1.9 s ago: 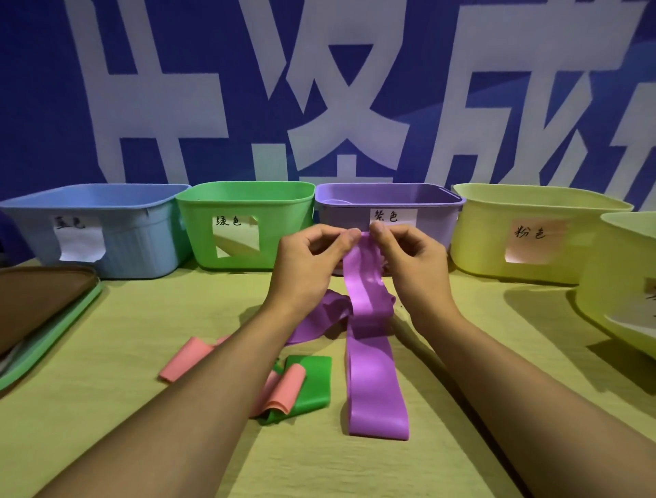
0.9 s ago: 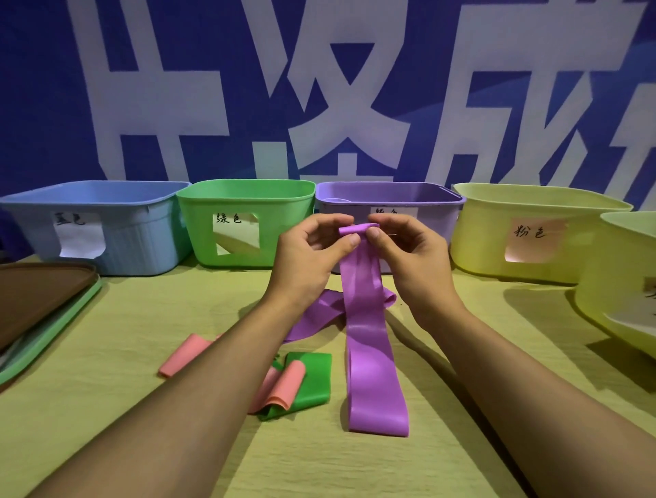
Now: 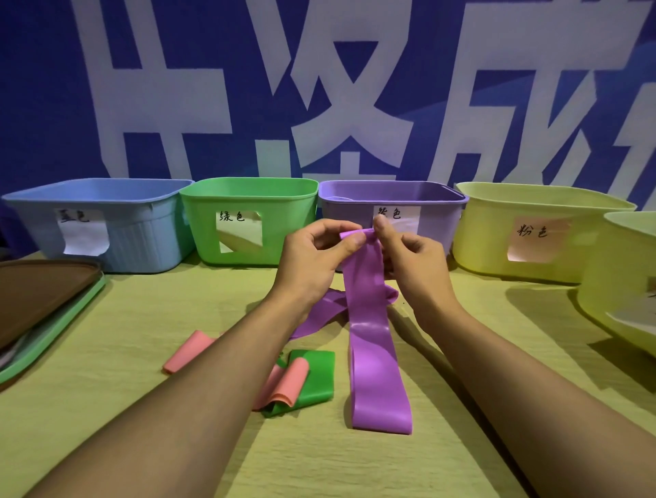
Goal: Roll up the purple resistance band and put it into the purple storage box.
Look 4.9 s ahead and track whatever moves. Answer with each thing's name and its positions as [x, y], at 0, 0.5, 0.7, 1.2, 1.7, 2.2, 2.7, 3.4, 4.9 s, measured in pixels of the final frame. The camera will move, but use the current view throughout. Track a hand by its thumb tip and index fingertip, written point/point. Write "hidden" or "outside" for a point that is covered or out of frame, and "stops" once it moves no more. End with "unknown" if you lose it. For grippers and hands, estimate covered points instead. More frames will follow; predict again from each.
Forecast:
purple resistance band: [370, 327] [376, 329] [378, 324] [375, 320] [373, 318] [371, 315] [369, 313] [361, 309] [366, 306]
left hand: [361, 238]/[360, 230] [363, 245]/[361, 230] [362, 241]/[360, 228] [354, 227]/[361, 241] [365, 241]/[364, 239] [366, 249]/[360, 233] [360, 218]/[369, 250] [361, 250]/[364, 258] [358, 236]/[365, 247]
right hand: [380, 216]/[368, 250] [370, 228]/[366, 240] [370, 234]/[368, 234] [370, 238]/[366, 230] [377, 219]/[367, 257] [371, 231]/[362, 246] [369, 235]/[362, 234] [370, 239]/[367, 229] [380, 223]/[366, 237]

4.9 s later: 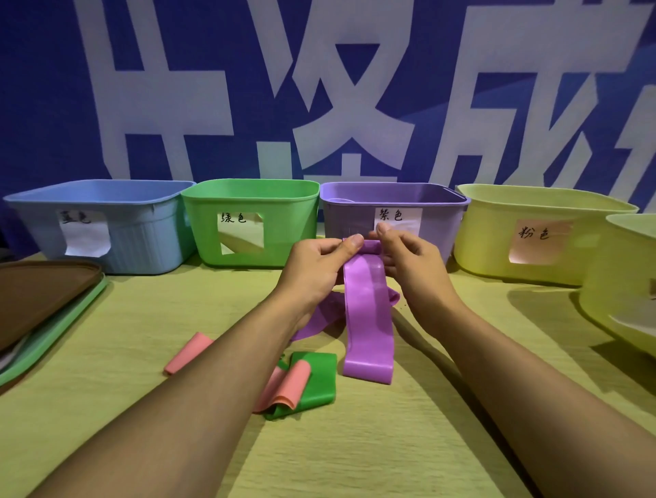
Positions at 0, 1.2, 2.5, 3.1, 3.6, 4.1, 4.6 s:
purple resistance band: [368, 308] [371, 293] [373, 286] [365, 277] [354, 272] [355, 271] [370, 271]
left hand: [359, 238]/[367, 249] [365, 234]/[365, 240] [369, 260]/[365, 245] [356, 224]/[363, 251] [360, 216]/[363, 249] [364, 224]/[365, 251] [370, 253]/[372, 254]
right hand: [382, 224]/[368, 239] [373, 243]/[368, 236] [378, 226]/[371, 257] [369, 237]/[363, 248] [364, 247]/[361, 238] [369, 235]/[360, 237] [376, 224]/[371, 260]

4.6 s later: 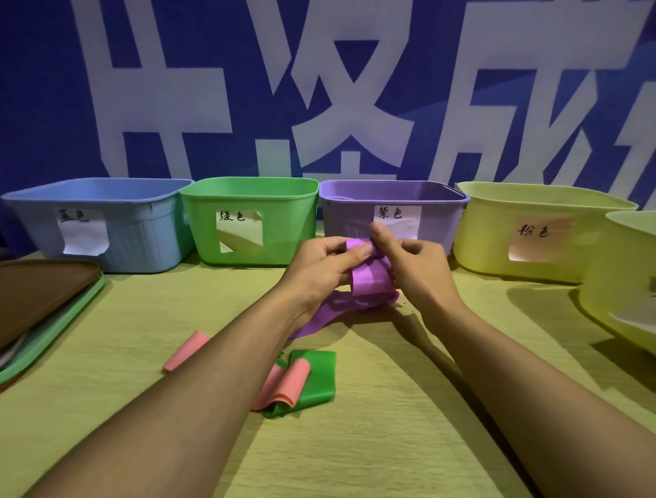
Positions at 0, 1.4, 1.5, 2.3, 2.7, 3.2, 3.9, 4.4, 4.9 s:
purple resistance band: [369, 269] [356, 249] [353, 250] [353, 243] [352, 243] [356, 228] [346, 205] [371, 187] hidden
left hand: [369, 251]/[371, 252] [354, 217]/[365, 260] [352, 216]/[365, 262] [362, 245]/[370, 250] [361, 249]/[367, 250] [363, 227]/[357, 229] [345, 202]/[336, 193] [375, 171]/[364, 172] [360, 185]/[359, 187]
right hand: [376, 222]/[370, 258] [364, 243]/[363, 230] [362, 246]/[362, 231] [371, 233]/[363, 244] [370, 239]/[364, 239] [373, 229]/[365, 229] [368, 244]/[374, 231] [364, 252]/[373, 237] [379, 250]/[383, 240]

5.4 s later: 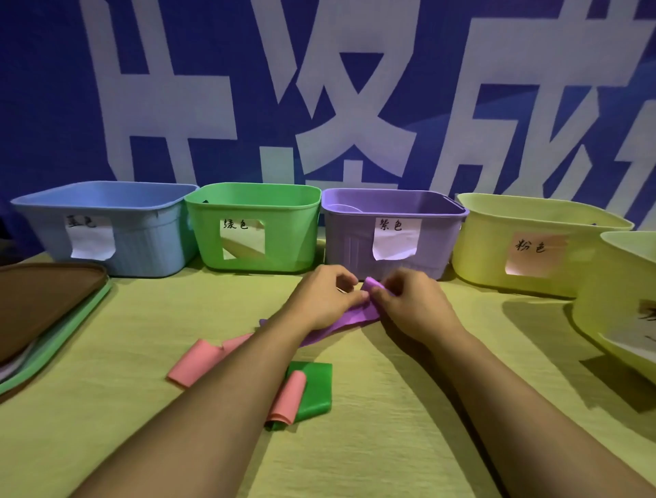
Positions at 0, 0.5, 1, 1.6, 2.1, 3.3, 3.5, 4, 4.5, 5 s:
purple resistance band: [343, 318] [352, 299] [362, 274] [361, 273] [349, 263] [355, 264] [358, 288] [357, 304] [351, 316] [354, 314]
left hand: [369, 293]/[357, 283] [364, 268]/[346, 256] [371, 271]/[354, 219] [376, 266]/[368, 230] [349, 216]/[354, 223] [351, 154]/[358, 138] [354, 190]/[356, 179] [362, 231]/[366, 217] [363, 247]/[372, 232] [360, 247]/[368, 229]
right hand: [369, 284]/[381, 294] [388, 246]/[370, 256] [404, 233]/[368, 233] [406, 233]/[371, 228] [356, 269]/[378, 227] [350, 327]/[357, 336] [355, 348]/[381, 362] [387, 239]/[384, 231] [388, 236]/[375, 245] [385, 239]/[378, 238]

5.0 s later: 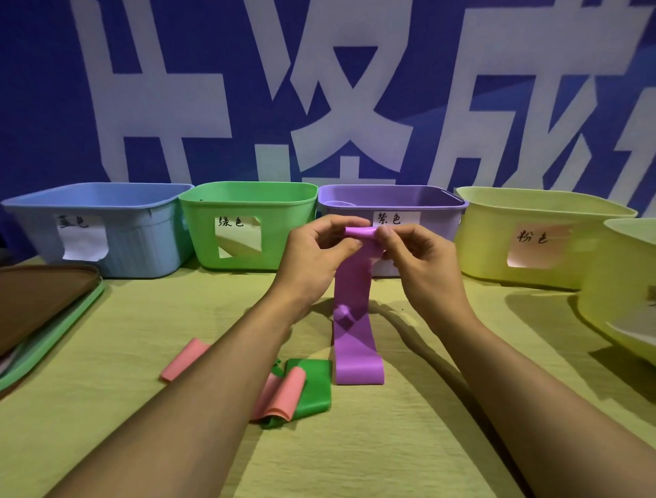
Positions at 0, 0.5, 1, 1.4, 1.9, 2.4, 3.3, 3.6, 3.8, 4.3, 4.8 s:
purple resistance band: [353, 305] [352, 305] [353, 304] [354, 302] [356, 306] [356, 307] [372, 309] [370, 310] [370, 310] [370, 309] [367, 306]
left hand: [358, 240]/[366, 221] [362, 247]/[365, 236] [362, 228]/[362, 233] [352, 229]/[354, 222] [359, 248]/[362, 230] [357, 240]/[367, 235] [359, 242]/[357, 241] [363, 254]/[359, 243] [365, 259]/[360, 243] [359, 232]/[365, 249] [362, 244]/[362, 246]
right hand: [383, 231]/[376, 230] [382, 235]/[380, 225] [377, 239]/[377, 225] [363, 248]/[359, 256] [376, 236]/[363, 244] [378, 238]/[369, 243] [375, 238]/[363, 253] [379, 231]/[365, 250] [374, 238]/[365, 251] [373, 247]/[365, 242] [385, 228]/[365, 259]

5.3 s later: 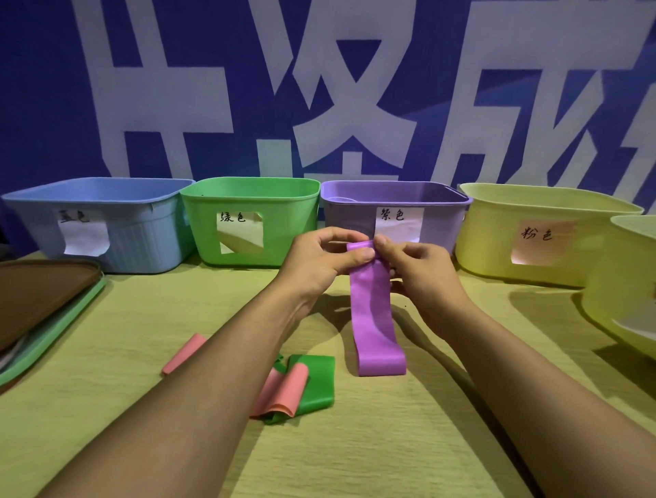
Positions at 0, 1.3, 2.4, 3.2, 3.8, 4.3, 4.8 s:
purple resistance band: [372, 307] [377, 295] [366, 278] [373, 274] [369, 268] [361, 265] [371, 261]
left hand: [371, 258]/[366, 243] [375, 256]/[377, 259] [363, 215]/[372, 260] [382, 242]/[383, 256] [374, 237]/[378, 258] [362, 220]/[364, 262] [374, 236]/[374, 263]
right hand: [379, 235]/[370, 256] [379, 231]/[372, 261] [371, 247]/[365, 238] [389, 223]/[378, 269] [379, 234]/[370, 253] [367, 247]/[364, 254] [391, 221]/[369, 280]

